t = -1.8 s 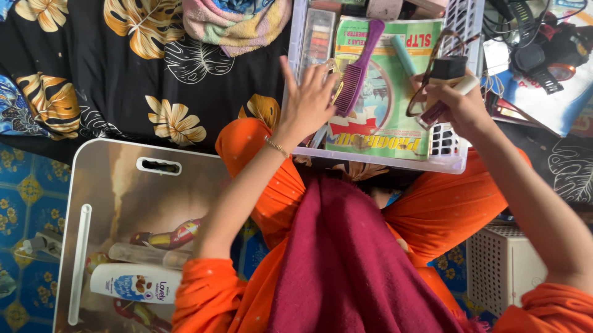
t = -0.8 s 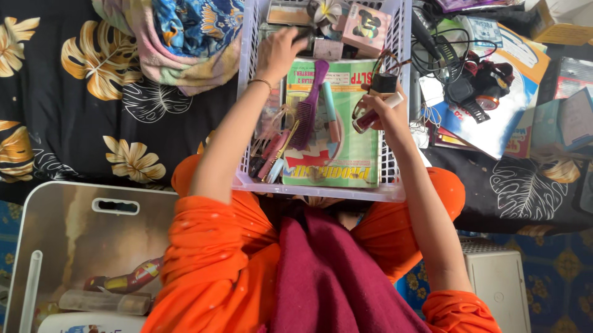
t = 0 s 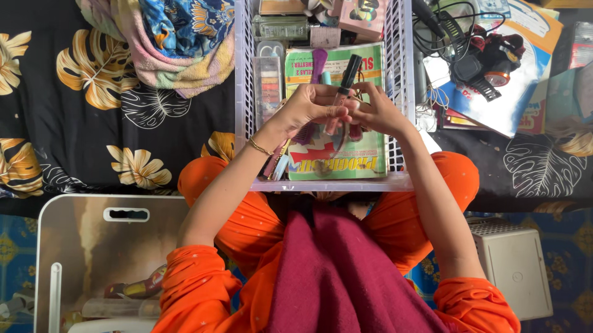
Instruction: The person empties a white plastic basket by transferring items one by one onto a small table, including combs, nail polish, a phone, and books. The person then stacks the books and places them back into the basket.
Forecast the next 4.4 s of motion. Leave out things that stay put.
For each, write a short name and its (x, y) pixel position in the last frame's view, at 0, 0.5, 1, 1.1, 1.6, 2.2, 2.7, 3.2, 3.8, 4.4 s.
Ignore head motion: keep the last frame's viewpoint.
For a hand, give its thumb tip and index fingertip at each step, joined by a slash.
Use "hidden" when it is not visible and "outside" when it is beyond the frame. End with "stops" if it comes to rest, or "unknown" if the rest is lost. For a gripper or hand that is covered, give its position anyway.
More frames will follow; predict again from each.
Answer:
dark-framed eyeglasses: (343, 131) (333, 88) (349, 81) stops
beige foundation bottle with black cap: (361, 96) (346, 113) stops
red nail polish with white cap: (355, 130) hidden hidden hidden hidden (330, 109) stops
pink lip gloss with black cap: (341, 95) (346, 110) (351, 109) (352, 110) (335, 113) (363, 119) (363, 124) (363, 124) (365, 133) (368, 138)
left hand: (341, 110)/(351, 96) (343, 121)/(346, 117) (346, 120)/(351, 113) (345, 121)/(347, 117) (336, 105)/(345, 111) (321, 78)/(376, 122) (318, 94)/(375, 116) (316, 93)/(376, 117) (319, 98)/(384, 131) (322, 97)/(389, 134)
right hand: (348, 115)/(356, 87) (355, 98)/(358, 97) (366, 90)/(368, 92) (361, 98)/(368, 91) (388, 82)/(394, 54) (494, 61)/(480, 54) (370, 178)/(381, 176) (367, 173)/(374, 176) (474, 123)/(475, 102) (481, 128)/(486, 103)

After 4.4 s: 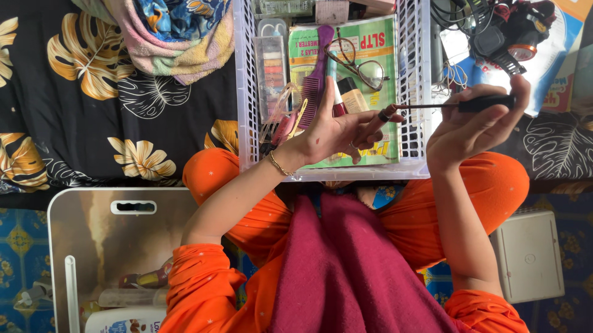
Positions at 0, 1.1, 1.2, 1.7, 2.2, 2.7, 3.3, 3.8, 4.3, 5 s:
pink lip gloss with black cap: (375, 123) (362, 106) (361, 105) (358, 110) (344, 91) (355, 114) (362, 115) (366, 118) (365, 118) (359, 115)
left hand: (324, 78)/(399, 117) (355, 104)/(362, 98) (347, 105)/(358, 93) (353, 115)/(358, 103) (349, 88)/(345, 87) (325, 79)/(349, 120) (325, 93)/(355, 127) (337, 103)/(359, 134) (327, 104)/(354, 138) (344, 99)/(373, 117)
right hand: (506, 112)/(514, 81) (390, 105)/(390, 103) (384, 117)/(387, 106) (375, 119)/(377, 106) (385, 107)/(382, 89) (335, 173)/(322, 137) (333, 181)/(316, 142) (337, 185)/(316, 145) (343, 185)/(323, 152) (444, 86)/(438, 79)

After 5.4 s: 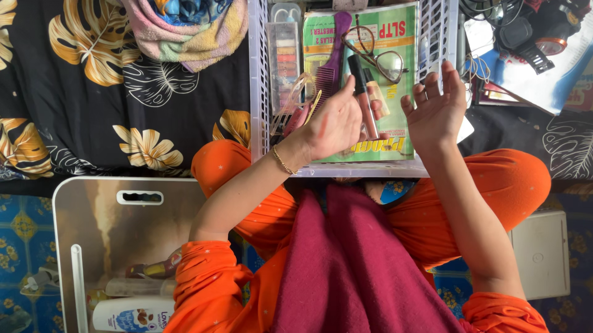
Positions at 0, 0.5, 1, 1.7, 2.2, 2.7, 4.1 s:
pink lip gloss with black cap: (363, 97) (361, 103) (370, 104) (384, 119) (407, 110) (387, 112) (346, 114)
left hand: (350, 75)/(371, 94) (354, 85)/(384, 111) (364, 90)/(382, 120) (358, 80)/(402, 125) (363, 81)/(409, 113) (342, 84)/(382, 89) (390, 159)/(375, 151)
right hand: (454, 73)/(445, 66) (347, 151)/(337, 139) (345, 143)/(344, 129) (399, 85)/(394, 68) (426, 72)/(411, 51) (398, 77)/(385, 60) (337, 84)/(335, 89)

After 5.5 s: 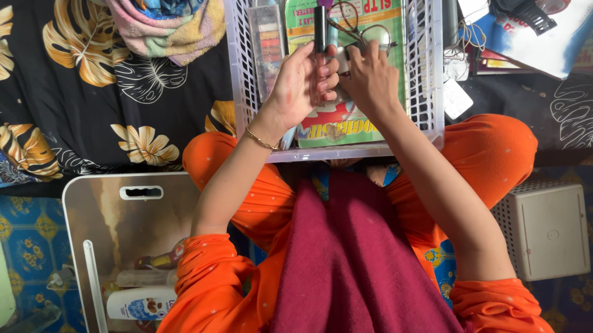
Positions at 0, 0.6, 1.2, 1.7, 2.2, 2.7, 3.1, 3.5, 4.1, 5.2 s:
dark-framed eyeglasses: (361, 28) (361, 28) (361, 28) (361, 28) (361, 28) (317, 42) (125, 128) (117, 231) (152, 231) (163, 224)
beige foundation bottle with black cap: hidden (359, 65) (360, 66) (338, 72) (303, 54) (285, 44) (203, 137) (154, 243) (190, 225) (175, 238)
red nail polish with white cap: (342, 63) (352, 75) (333, 68) (302, 78) (276, 57) (253, 55) (163, 165) (142, 273) (174, 244) hidden
lip tint tube with teal cap: (333, 39) (333, 39) (333, 39) (333, 39) (333, 39) (326, 46) (168, 135) (146, 232) (176, 235) (184, 230)
pink lip gloss with black cap: (321, 54) (324, 57) (323, 58) (296, 40) (262, 14) (241, 14) (160, 117) (142, 251) (168, 231) (160, 244)
left hand: (312, 43)/(332, 57) (331, 51)/(341, 68) (332, 73)/(341, 67) (315, 62)/(322, 56) (289, 37)/(287, 31) (266, 31)/(266, 24) (192, 139)/(186, 136) (143, 253)/(146, 238) (176, 233)/(168, 247) (158, 252)/(145, 264)
right hand: (342, 79)/(353, 54) (353, 95)/(365, 39) (342, 98)/(364, 28) (351, 71)/(351, 47) (357, 37)/outside (334, 56)/(350, 21) (249, 88)/(242, 44) (161, 211)/(153, 188) (182, 220)/(164, 192) (189, 228)/(169, 211)

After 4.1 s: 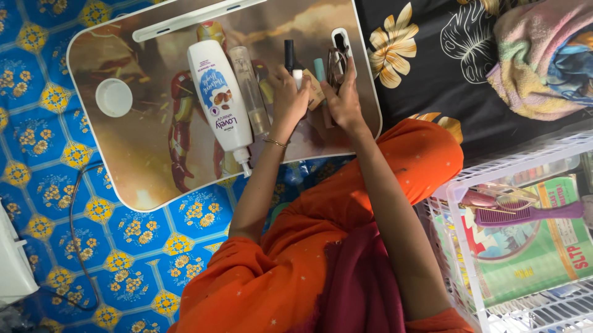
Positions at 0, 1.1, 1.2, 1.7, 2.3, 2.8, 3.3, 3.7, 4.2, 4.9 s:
dark-framed eyeglasses: (336, 67) (327, 67) (327, 70) (328, 84) stops
beige foundation bottle with black cap: (312, 89) (301, 78) (299, 72) stops
red nail polish with white cap: (298, 81) hidden hidden (285, 88) stops
pink lip gloss with black cap: (289, 59) (282, 58) (279, 56) (275, 49) stops
purple comb: (528, 215) (528, 215) (528, 215) (528, 215) (528, 215) (528, 215) (528, 215) (528, 215) (545, 216) (583, 254)
left hand: (306, 79)/(282, 70) (292, 69)/(270, 53) (292, 70)/(271, 56) (445, 77)/(500, 132) (581, 252)/(556, 282) outside/(581, 308) outside/(549, 293) (585, 296)/(556, 313) outside outside
right hand: (324, 83)/(353, 56) (318, 94)/(331, 66) (324, 82)/(333, 56) (457, 80)/(447, 43) outside (526, 278)/(528, 268) (559, 283)/(565, 269) (551, 278)/(547, 279) (520, 227)/(542, 212) outside

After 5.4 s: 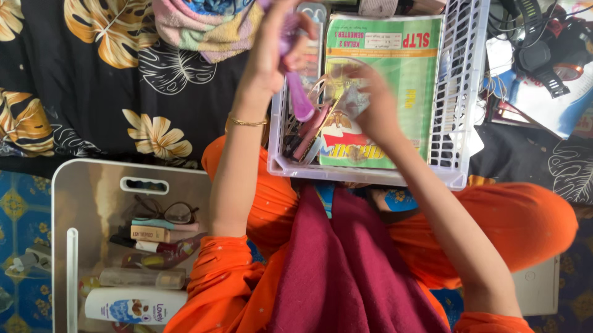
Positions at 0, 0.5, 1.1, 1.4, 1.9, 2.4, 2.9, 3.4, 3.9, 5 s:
purple comb: (292, 63) (293, 59) (311, 44) (354, 66) (354, 71) (355, 58) (354, 66) (334, 54) (334, 54) (282, 32)
yellow comb: (326, 116) (309, 153) (420, 88) (417, 72) (413, 64) (399, 52) (408, 43) (476, 2) (450, 12) (357, 21)
clear pink-framed eyeglasses: (321, 91) (339, 87) (365, 82) (380, 78) (385, 83) (380, 63) (377, 71) (358, 54) (359, 45) (299, 25)
round pale blue compact: (313, 150) (354, 113) (428, 47) (438, 36) (431, 35) (417, 28) (449, 25) outside outside hidden
pink cosmetic tube: (311, 128) (302, 148) (405, 98) (394, 91) hidden hidden hidden (441, 16) hidden outside
left hand: (291, 1)/(311, 31) outside/(306, 31) (327, 22)/outside (376, 61)/(395, 54) (384, 62)/(399, 51) (371, 49)/(383, 39) (371, 56)/(380, 60) (355, 32)/(365, 34) (370, 52)/(370, 31) (310, 33)/(311, 19)
right hand: (340, 98)/(347, 65) (325, 150)/(290, 120) (413, 79)/(406, 63) (421, 54)/(391, 68) (420, 52)/(402, 45) (402, 53)/(400, 23) (425, 54)/outside outside outside (338, 23)/(331, 19)

